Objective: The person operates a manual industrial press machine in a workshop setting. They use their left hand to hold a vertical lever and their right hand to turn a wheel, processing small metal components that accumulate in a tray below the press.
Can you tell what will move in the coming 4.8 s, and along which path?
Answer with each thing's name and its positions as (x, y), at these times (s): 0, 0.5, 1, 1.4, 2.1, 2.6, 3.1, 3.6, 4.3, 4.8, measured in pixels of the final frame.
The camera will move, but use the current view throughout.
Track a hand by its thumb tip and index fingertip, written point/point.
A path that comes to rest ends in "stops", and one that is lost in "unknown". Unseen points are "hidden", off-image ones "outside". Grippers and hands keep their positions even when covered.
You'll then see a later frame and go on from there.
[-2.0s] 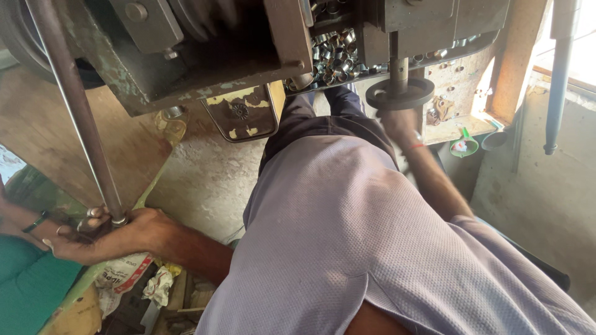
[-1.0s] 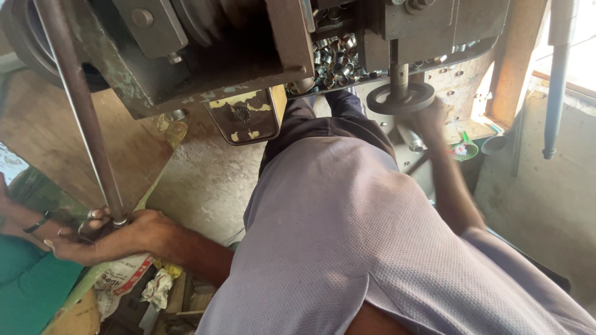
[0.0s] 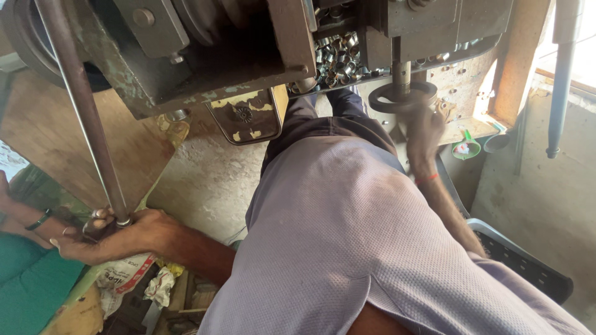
right hand: (422, 99)/(401, 114) (390, 122)/(384, 126) (375, 117)/(373, 115) (378, 107)/(376, 111) (457, 84)/(426, 116) (407, 104)/(405, 104) (385, 99)/(384, 95) (376, 112)/(378, 107) (457, 83)/(423, 113) (406, 103)/(403, 106)

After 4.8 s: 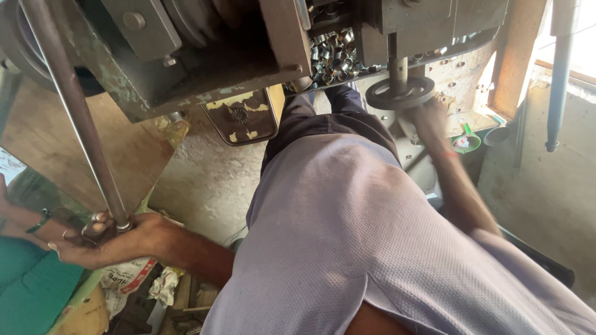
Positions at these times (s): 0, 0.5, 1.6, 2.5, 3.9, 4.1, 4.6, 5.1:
long steel lever: (77, 111) (85, 110) (88, 123) (86, 118) (86, 112) (88, 112) (81, 114) (86, 113)
left hand: (58, 248)/(70, 229) (64, 247)/(76, 226) (69, 253)/(82, 229) (71, 253)/(73, 228) (63, 245)/(78, 226) (65, 245)/(78, 227) (60, 246)/(70, 227) (51, 247)/(69, 230)
right hand: (405, 101)/(403, 105) (390, 96)/(389, 91) (460, 83)/(425, 111) (377, 108)/(373, 105) (455, 85)/(426, 112) (388, 106)/(386, 114) (378, 116)/(375, 113) (390, 112)/(387, 110)

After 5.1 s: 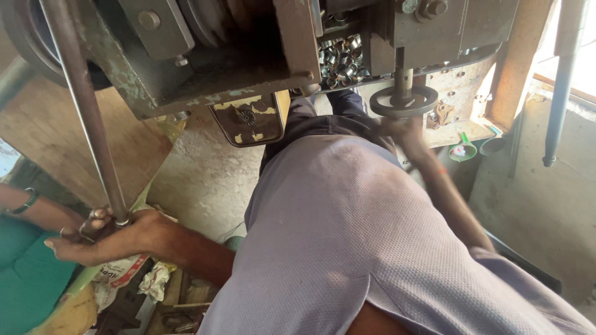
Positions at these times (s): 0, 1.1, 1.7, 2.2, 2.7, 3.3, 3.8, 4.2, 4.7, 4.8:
long steel lever: (87, 111) (92, 110) (85, 99) (89, 94) (94, 94) (92, 95) (97, 96) (106, 103) (92, 98) (91, 95)
left hand: (48, 247)/(66, 229) (54, 243)/(77, 232) (57, 243)/(76, 230) (54, 241)/(73, 228) (55, 243)/(75, 227) (59, 245)/(76, 227) (56, 243)/(75, 226) (66, 244)/(87, 227) (49, 246)/(70, 227) (50, 244)/(70, 226)
right hand: (390, 118)/(387, 115) (434, 101)/(411, 115) (382, 126)/(378, 123) (393, 114)/(386, 109) (411, 107)/(402, 103) (459, 88)/(423, 116) (400, 108)/(397, 105) (384, 108)/(384, 96) (407, 115)/(399, 114) (391, 105)/(390, 95)

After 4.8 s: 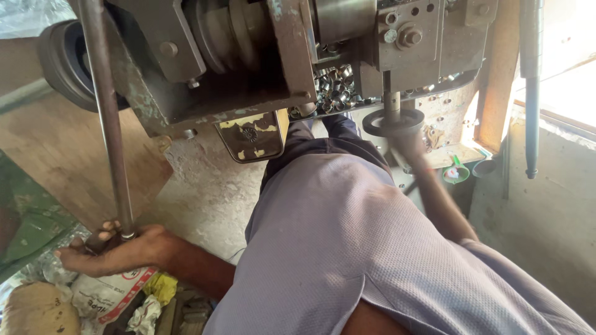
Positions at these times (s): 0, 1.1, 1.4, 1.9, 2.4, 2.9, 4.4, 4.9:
right hand: (382, 127)/(382, 118) (364, 130)/(366, 135) (399, 141)/(392, 141) (365, 133)/(368, 133) (376, 137)/(375, 137) (445, 111)/(421, 137) (401, 126)/(396, 122) (436, 111)/(404, 120)

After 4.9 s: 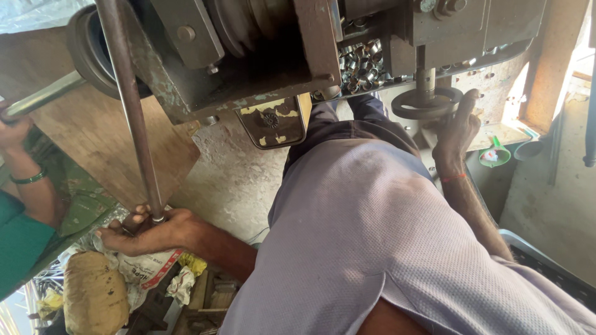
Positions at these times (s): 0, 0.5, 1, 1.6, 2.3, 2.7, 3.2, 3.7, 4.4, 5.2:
right hand: (475, 94)/(436, 103) (467, 98)/(436, 113) (430, 123)/(421, 121) (408, 124)/(405, 118) (477, 92)/(440, 114) (453, 102)/(432, 122) (424, 123)/(416, 123) (391, 111)/(396, 111) (463, 95)/(433, 96) (396, 114)/(401, 113)

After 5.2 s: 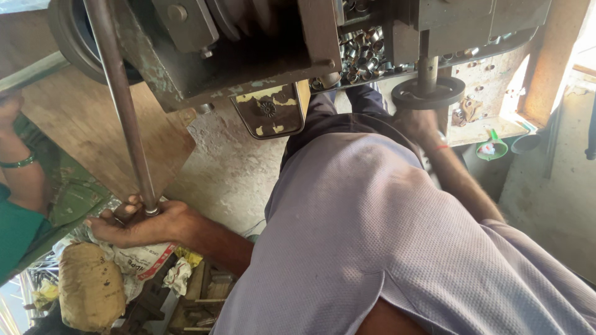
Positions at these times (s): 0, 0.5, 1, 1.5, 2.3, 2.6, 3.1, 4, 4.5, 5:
right hand: (398, 107)/(403, 106) (413, 98)/(407, 94) (429, 100)/(425, 96) (477, 84)/(441, 87) (427, 102)/(428, 98) (398, 108)/(400, 106) (435, 109)/(428, 102) (487, 81)/(449, 110) (435, 101)/(431, 97) (410, 93)/(420, 68)

